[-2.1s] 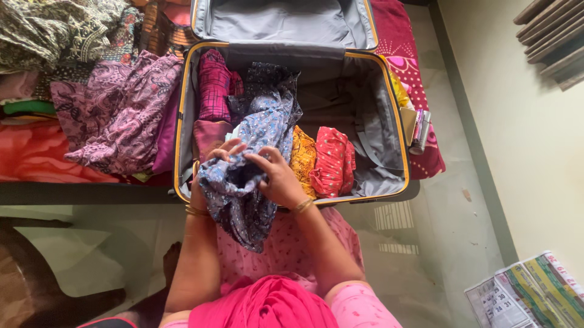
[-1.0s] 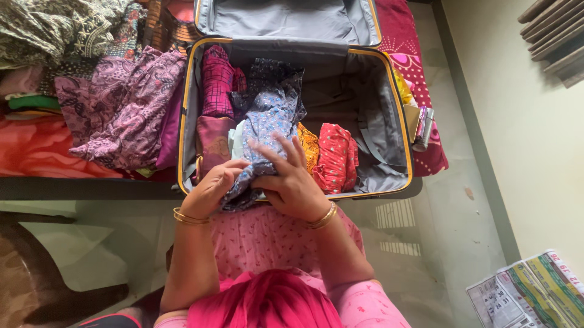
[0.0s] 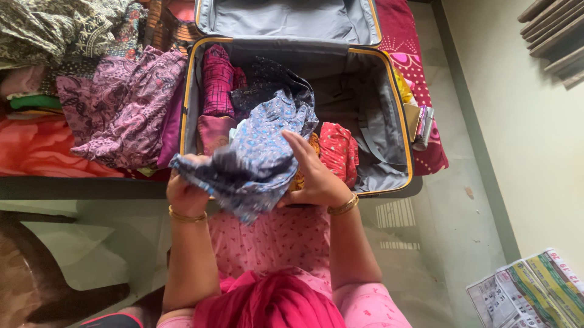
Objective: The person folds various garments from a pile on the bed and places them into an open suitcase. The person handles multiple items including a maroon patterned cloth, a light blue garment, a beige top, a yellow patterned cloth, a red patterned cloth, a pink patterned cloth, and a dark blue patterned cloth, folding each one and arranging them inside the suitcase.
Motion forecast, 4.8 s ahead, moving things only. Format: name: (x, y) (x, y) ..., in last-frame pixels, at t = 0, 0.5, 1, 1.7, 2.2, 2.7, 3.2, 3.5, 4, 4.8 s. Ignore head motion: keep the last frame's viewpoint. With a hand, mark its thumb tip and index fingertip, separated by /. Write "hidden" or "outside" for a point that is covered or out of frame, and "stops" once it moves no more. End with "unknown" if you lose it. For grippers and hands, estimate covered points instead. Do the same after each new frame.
dark blue patterned garment: (265, 146) (234, 183) (217, 150) (258, 125) (261, 124) (264, 130) (262, 129) (261, 132) (262, 128) (253, 151)
left hand: (186, 174)/(196, 164) (125, 227)/(139, 229) (99, 224)/(121, 228) (194, 149)/(195, 139) (224, 163)/(231, 157) (241, 164)/(253, 156) (234, 165)/(233, 132) (240, 195)/(246, 167) (232, 189)/(234, 157) (208, 232)/(223, 216)
right hand: (279, 208)/(282, 140) (280, 118)/(311, 108) (303, 21)/(302, 35) (284, 156)/(265, 105) (256, 175)/(259, 150) (266, 188)/(268, 158) (249, 192)/(251, 163) (253, 198)/(254, 179) (255, 193)/(249, 161) (280, 125)/(284, 114)

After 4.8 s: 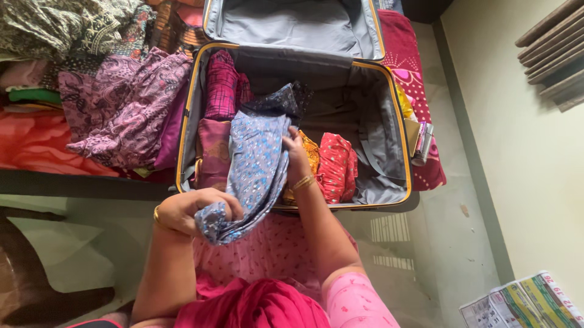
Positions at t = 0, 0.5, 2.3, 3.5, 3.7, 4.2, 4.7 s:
dark blue patterned garment: (255, 159) (261, 130) (277, 39) (272, 145) (269, 133) (284, 53) hidden
left hand: (208, 239)/(223, 223) (251, 149)/(241, 128) unknown
right hand: (283, 135)/(287, 124) (262, 142)/(261, 123) (422, 25)/(421, 19) (347, 80)/(338, 83) (370, 53)/(356, 56) outside unknown

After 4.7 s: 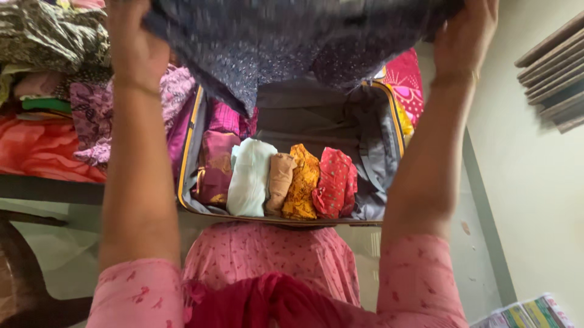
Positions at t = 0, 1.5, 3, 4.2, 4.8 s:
dark blue patterned garment: hidden (248, 131) (268, 146) stops

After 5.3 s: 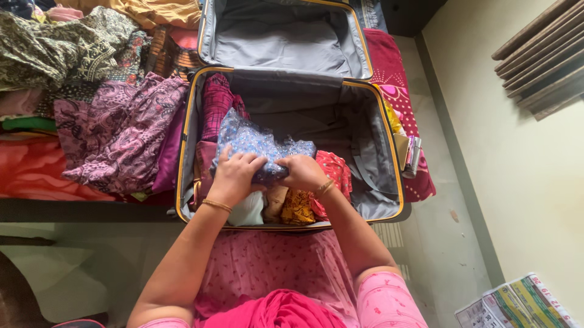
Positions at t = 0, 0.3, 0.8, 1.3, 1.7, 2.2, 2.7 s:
left hand: (264, 192)/(265, 160) (261, 189)/(258, 165) (258, 178)/(245, 156) (288, 152)/(279, 153) (279, 152)/(271, 153) (280, 169)/(277, 159) (271, 168)/(272, 149)
right hand: (279, 183)/(274, 162) (274, 193)/(269, 161) (272, 185)/(271, 169) (269, 198)/(267, 186) (270, 200)/(269, 189) (278, 190)/(278, 172) (278, 185)/(277, 147)

